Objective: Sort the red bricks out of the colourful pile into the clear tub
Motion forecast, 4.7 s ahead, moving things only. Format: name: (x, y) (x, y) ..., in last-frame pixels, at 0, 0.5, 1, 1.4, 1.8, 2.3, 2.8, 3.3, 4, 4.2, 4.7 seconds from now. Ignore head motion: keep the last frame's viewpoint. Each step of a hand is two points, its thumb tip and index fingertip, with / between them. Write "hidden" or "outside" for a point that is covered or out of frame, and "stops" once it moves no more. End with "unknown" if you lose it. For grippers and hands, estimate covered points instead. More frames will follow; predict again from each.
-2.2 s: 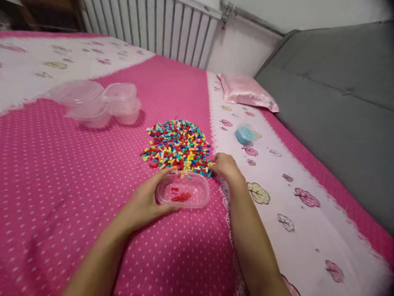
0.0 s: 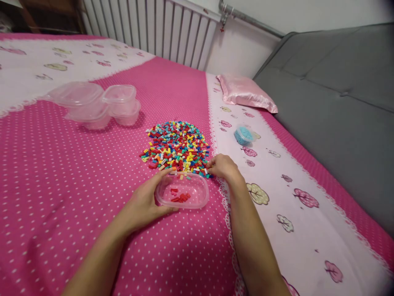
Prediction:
handful of red bricks: hidden hidden (217, 153) hidden hidden hidden (216, 153) (210, 166) (210, 151) (210, 150) (194, 168)
right hand: (210, 172)/(206, 169) (208, 152)/(210, 150) (220, 143)/(217, 142) (207, 152)/(208, 154) (203, 172)/(204, 170) (205, 162)/(207, 165) (213, 143)/(215, 145) (205, 178)/(205, 173) (210, 146)/(211, 141) (214, 142)/(211, 139) (194, 144)/(183, 157)

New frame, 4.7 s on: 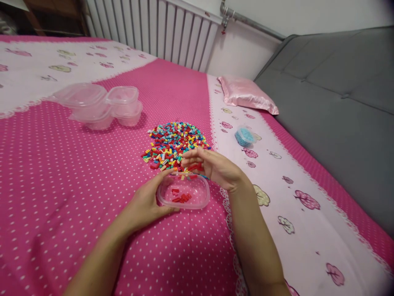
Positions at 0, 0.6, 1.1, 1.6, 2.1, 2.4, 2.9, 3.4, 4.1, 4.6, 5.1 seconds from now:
handful of red bricks: hidden hidden hidden hidden (219, 143) hidden hidden hidden hidden hidden (217, 153)
right hand: (196, 144)/(185, 157) (211, 162)/(208, 159) (203, 169)/(200, 166) (207, 155)/(210, 154) (219, 144)/(217, 138) (209, 150)/(206, 150) (204, 158)/(201, 155) unknown

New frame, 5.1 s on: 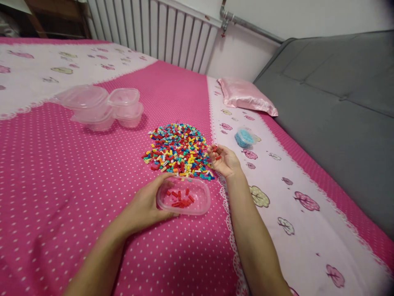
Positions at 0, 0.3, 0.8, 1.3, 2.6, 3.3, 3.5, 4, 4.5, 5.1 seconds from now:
handful of red bricks: (217, 155) hidden hidden hidden (212, 156) (200, 163) (187, 190) hidden hidden hidden
left hand: (178, 210)/(176, 177) (178, 210)/(175, 177) (178, 210)/(177, 177) (180, 211)/(176, 177) (179, 202)/(172, 169) (179, 203)/(171, 170) (179, 203)/(172, 170) (180, 212)/(175, 177) (180, 218)/(175, 180) (180, 216)/(176, 181)
right hand: (215, 147)/(217, 144) (214, 147)/(214, 148) (205, 161)/(203, 157) (204, 158)/(202, 156) (215, 145)/(214, 142) (208, 136)/(196, 146) (208, 132)/(191, 150) (215, 157)/(212, 156) (207, 178)/(211, 173) (205, 165)/(203, 164)

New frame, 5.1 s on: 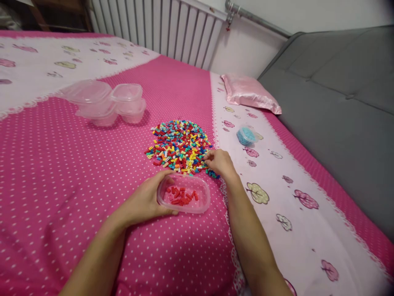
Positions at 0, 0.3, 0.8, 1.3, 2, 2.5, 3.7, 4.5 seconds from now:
right hand: (206, 162)/(203, 160) (216, 163)/(213, 161) (214, 154)/(206, 152) (211, 157)/(211, 152) (210, 163)/(205, 160) (208, 166)/(203, 161) (215, 143)/(213, 140) (203, 173)/(204, 169)

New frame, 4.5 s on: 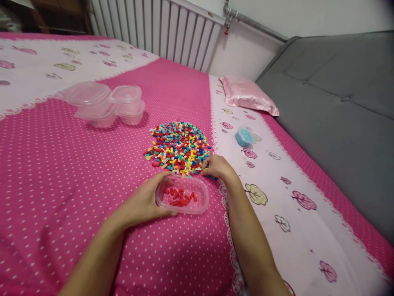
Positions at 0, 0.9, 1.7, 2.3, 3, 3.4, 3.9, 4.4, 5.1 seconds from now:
right hand: (202, 175)/(203, 171) (209, 165)/(209, 169) (218, 141)/(213, 139) (201, 167)/(204, 164) (203, 168)/(203, 168) (205, 164)/(205, 164) (207, 153)/(208, 150) (215, 144)/(213, 142) (195, 172)/(205, 174)

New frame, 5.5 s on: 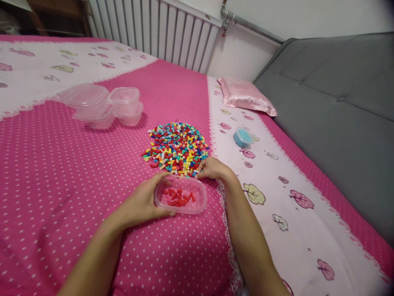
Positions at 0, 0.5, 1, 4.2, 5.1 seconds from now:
handful of red bricks: hidden (210, 161) (209, 149) hidden hidden
left hand: (177, 210)/(174, 177) (176, 210)/(174, 177) (177, 210)/(174, 177) (170, 218)/(172, 174) (172, 202)/(174, 179)
right hand: (196, 178)/(200, 176) (198, 168)/(201, 165) (207, 143)/(207, 141) (253, 147)/(245, 141) (193, 178)/(191, 175)

